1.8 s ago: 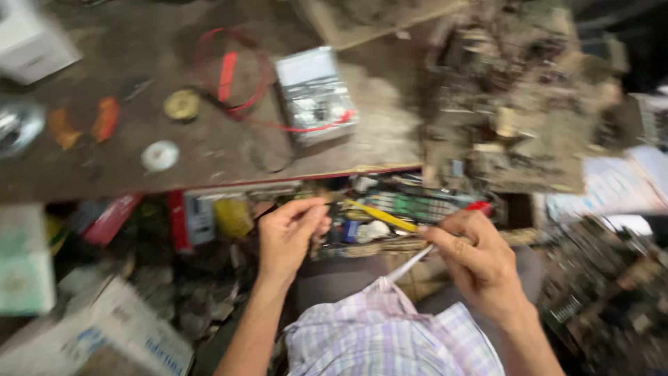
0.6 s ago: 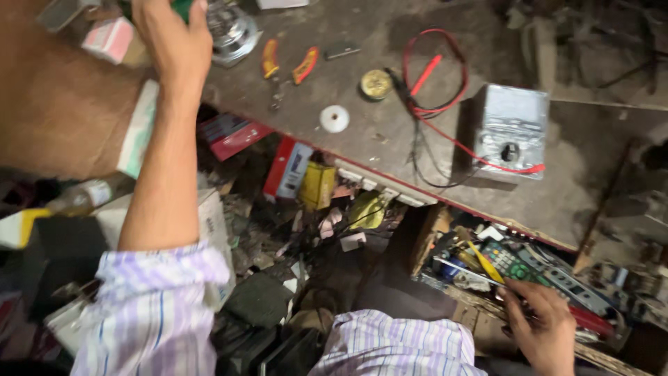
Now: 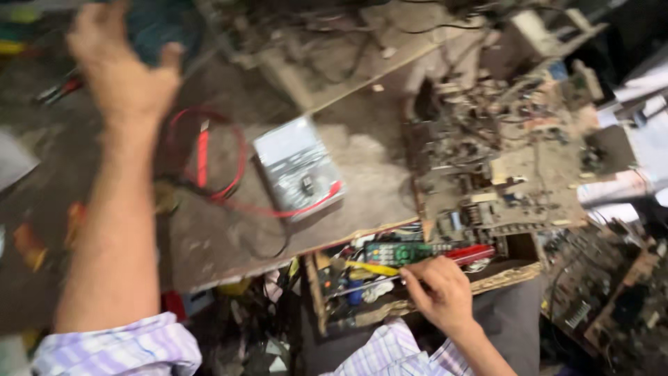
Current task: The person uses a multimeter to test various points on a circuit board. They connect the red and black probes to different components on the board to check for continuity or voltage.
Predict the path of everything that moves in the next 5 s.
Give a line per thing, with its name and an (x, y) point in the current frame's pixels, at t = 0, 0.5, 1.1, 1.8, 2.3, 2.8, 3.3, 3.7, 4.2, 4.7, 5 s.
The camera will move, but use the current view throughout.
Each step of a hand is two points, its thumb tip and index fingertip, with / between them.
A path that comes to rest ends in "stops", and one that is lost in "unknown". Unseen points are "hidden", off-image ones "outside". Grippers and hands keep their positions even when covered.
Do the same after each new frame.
blue-green checked cloth: (162, 31) (260, 103) (423, 223) (558, 209) (580, 256) (450, 266) (520, 300) (580, 300) (383, 268) (403, 267) (418, 258)
left hand: (166, 57)/(120, 6) (341, 160)/(334, 120) (355, 251)/(379, 224) (408, 310)/(429, 243) (440, 358)/(436, 273) (401, 282)/(376, 175) (423, 269)/(483, 251) outside/(476, 254) (403, 317)/(386, 225) (353, 287)/(360, 199) (396, 320)/(431, 218)
right hand: (404, 273)/(410, 272) (410, 280)/(417, 278) (490, 275)/(469, 209) (510, 247)/(498, 165) (528, 259)/(532, 180) (476, 375)/(496, 228) (480, 329)/(495, 242) (552, 284)/(545, 183) (412, 314)/(383, 195) (400, 306)/(400, 228) (427, 245)/(427, 188)

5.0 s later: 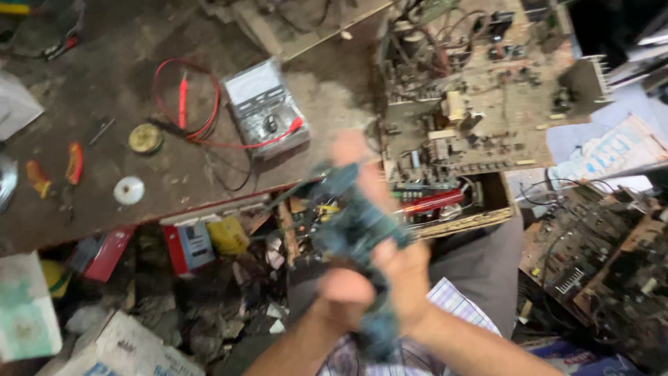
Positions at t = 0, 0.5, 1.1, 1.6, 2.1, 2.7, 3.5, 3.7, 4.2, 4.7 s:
blue-green checked cloth: (357, 240) (292, 233) (154, 126) (55, 49) stops
red multimeter probe: (183, 102) (183, 102) (183, 102) (183, 102) (183, 102) (169, 104) (220, 109) (276, 115) (473, 216) outside
black multimeter probe: (168, 127) (168, 127) (168, 127) (172, 117) (175, 107) (161, 81) (224, 112) (287, 143) (496, 242) hidden
left hand: (359, 303)/(379, 198) (324, 249)/(293, 188) (151, 132)/(164, 101) (154, 95)/(161, 86) (173, 119)/(177, 106) (183, 105)/(172, 98) unknown
right hand: (378, 225)/(372, 170) (394, 288)/(348, 258) (417, 281)/(402, 253) (423, 280)/(412, 256) (429, 277)/(420, 254) (430, 272)/(421, 253) (428, 272)/(419, 247) (431, 277)/(444, 221) (497, 290)/(522, 246) outside

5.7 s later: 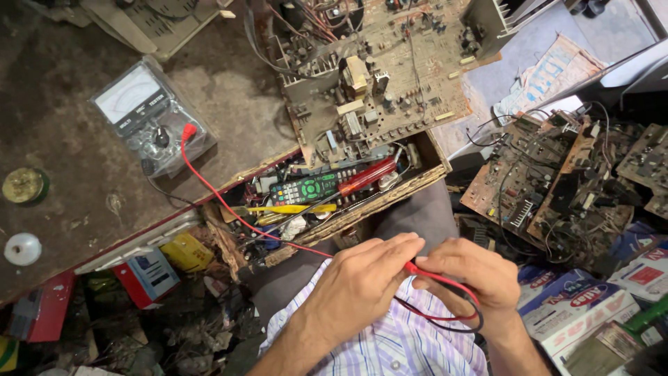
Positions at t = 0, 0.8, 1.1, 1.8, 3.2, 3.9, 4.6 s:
red multimeter probe: (397, 263) (373, 201) (417, 205) (448, 214) (368, 244) (466, 196) (391, 244)
black multimeter probe: hidden (441, 238) (436, 238) (424, 238) hidden hidden (425, 223)
left hand: (406, 270)/(416, 242) (389, 244)/(408, 208) (432, 242)/(450, 204) (403, 253)/(387, 205) (394, 269)/(410, 247) (373, 306)/(410, 246) (397, 260)/(411, 225)
right hand: (412, 281)/(424, 261) (499, 236)/(432, 211) (447, 252)/(420, 236) (443, 247)/(430, 233) (478, 229)/(472, 216) (482, 224)/(473, 195) (440, 236)/(413, 237)

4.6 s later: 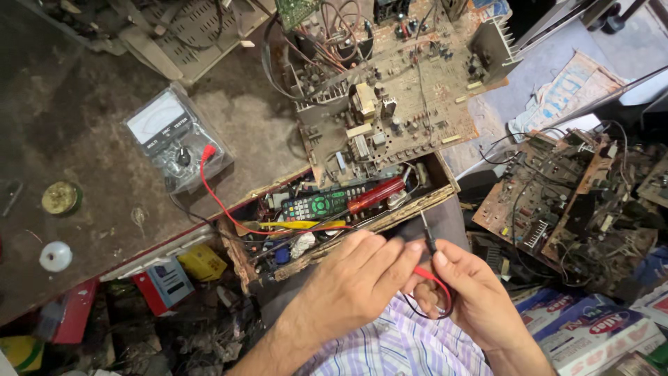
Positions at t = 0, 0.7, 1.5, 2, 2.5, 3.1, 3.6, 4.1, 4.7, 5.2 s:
red multimeter probe: (395, 261) (235, 173) (315, 178) (272, 159) (273, 138) (324, 137) (321, 132) (348, 96) (352, 106) (355, 108)
black multimeter probe: (430, 240) (567, 123) (545, 71) (538, 141) (580, 149) (581, 108) (545, 120) (476, 112) (405, 86) (407, 85)
large dusty circuit board with wires: (388, 94) (388, 94) (404, 81) (401, 89) (401, 84) (401, 84) (393, 96) (381, 101) (377, 114) (377, 114)
left hand: (400, 277)/(414, 244) (223, 175)/(228, 163) (328, 174)/(325, 168) (286, 153)/(281, 147) (289, 132)/(286, 127) (341, 136)/(338, 128) (335, 132)/(328, 123) (359, 96)/(353, 81) (358, 107)/(356, 88) (361, 102)/(360, 88)
right hand: (445, 254)/(418, 255) (588, 124)/(569, 132) (513, 71)/(508, 76) (501, 138)/(500, 144) (551, 150)/(544, 137) (561, 96)/(578, 76) (527, 109)/(530, 100) (454, 110)/(445, 102) (396, 91)/(399, 79) (396, 92)/(395, 80)

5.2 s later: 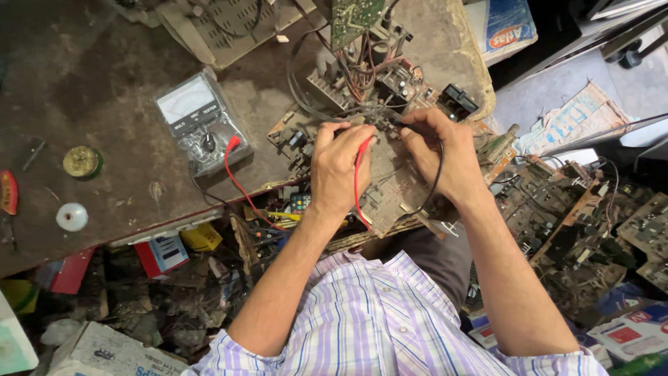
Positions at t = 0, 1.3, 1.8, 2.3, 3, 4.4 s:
black multimeter probe: (420, 129) (424, 139) (422, 143) (418, 131) (417, 147) (418, 146)
left hand: (371, 142)/(372, 130) (365, 146)/(367, 135) (363, 144)/(364, 135) (361, 145)/(361, 135) stops
right hand: (407, 135)/(409, 122) (417, 138)/(419, 136) (404, 140)/(407, 132) (404, 133)/(405, 121) (407, 150)/(408, 141) (404, 150)/(405, 140)

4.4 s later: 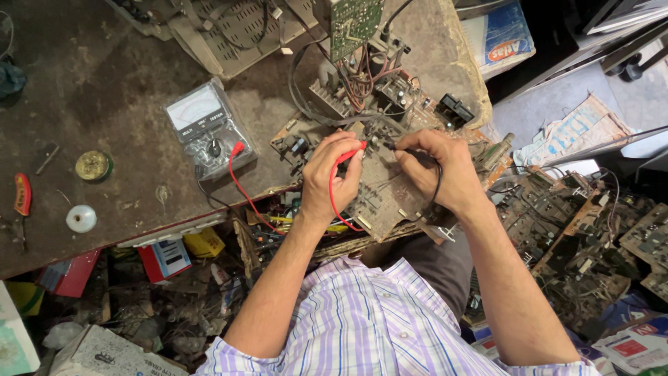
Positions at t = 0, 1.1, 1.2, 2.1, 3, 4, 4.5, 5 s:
right hand: (401, 157)/(402, 148) (404, 157)/(406, 148) (404, 157)/(406, 148) (404, 157)/(406, 148) (402, 158)/(405, 150) (408, 150)/(410, 143) (400, 156)/(401, 141) (396, 147)/(399, 133)

